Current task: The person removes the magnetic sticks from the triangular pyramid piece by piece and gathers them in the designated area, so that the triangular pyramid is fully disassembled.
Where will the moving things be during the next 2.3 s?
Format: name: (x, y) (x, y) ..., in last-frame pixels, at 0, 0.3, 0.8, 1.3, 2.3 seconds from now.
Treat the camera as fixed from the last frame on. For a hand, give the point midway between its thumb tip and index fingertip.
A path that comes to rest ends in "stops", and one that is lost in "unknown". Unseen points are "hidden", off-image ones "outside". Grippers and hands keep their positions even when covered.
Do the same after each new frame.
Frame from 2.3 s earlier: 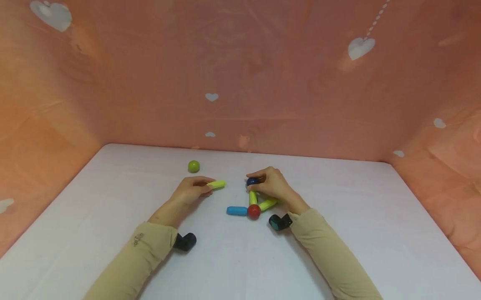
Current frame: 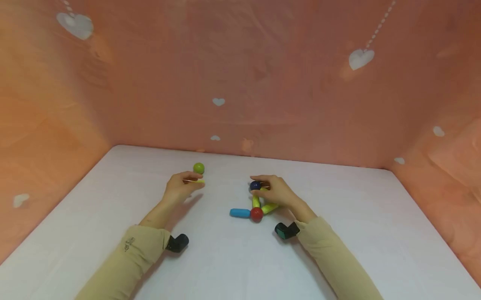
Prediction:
blue magnetic stick: (240, 213) (240, 213) (240, 212) (240, 213) (230, 204)
red magnetic ball: (256, 214) (256, 214) (256, 213) (256, 213) (264, 207)
navy magnetic ball: (256, 186) (255, 186) (255, 186) (255, 186) (266, 182)
lime magnetic stick: (256, 201) (256, 201) (256, 201) (255, 197) (265, 193)
lime magnetic stick: (265, 189) (265, 189) (265, 189) (265, 191) (275, 187)
left hand: (199, 181) (216, 193) (233, 209) (235, 214) (225, 205)
right hand: (248, 185) (252, 186) (249, 208) (248, 215) (258, 209)

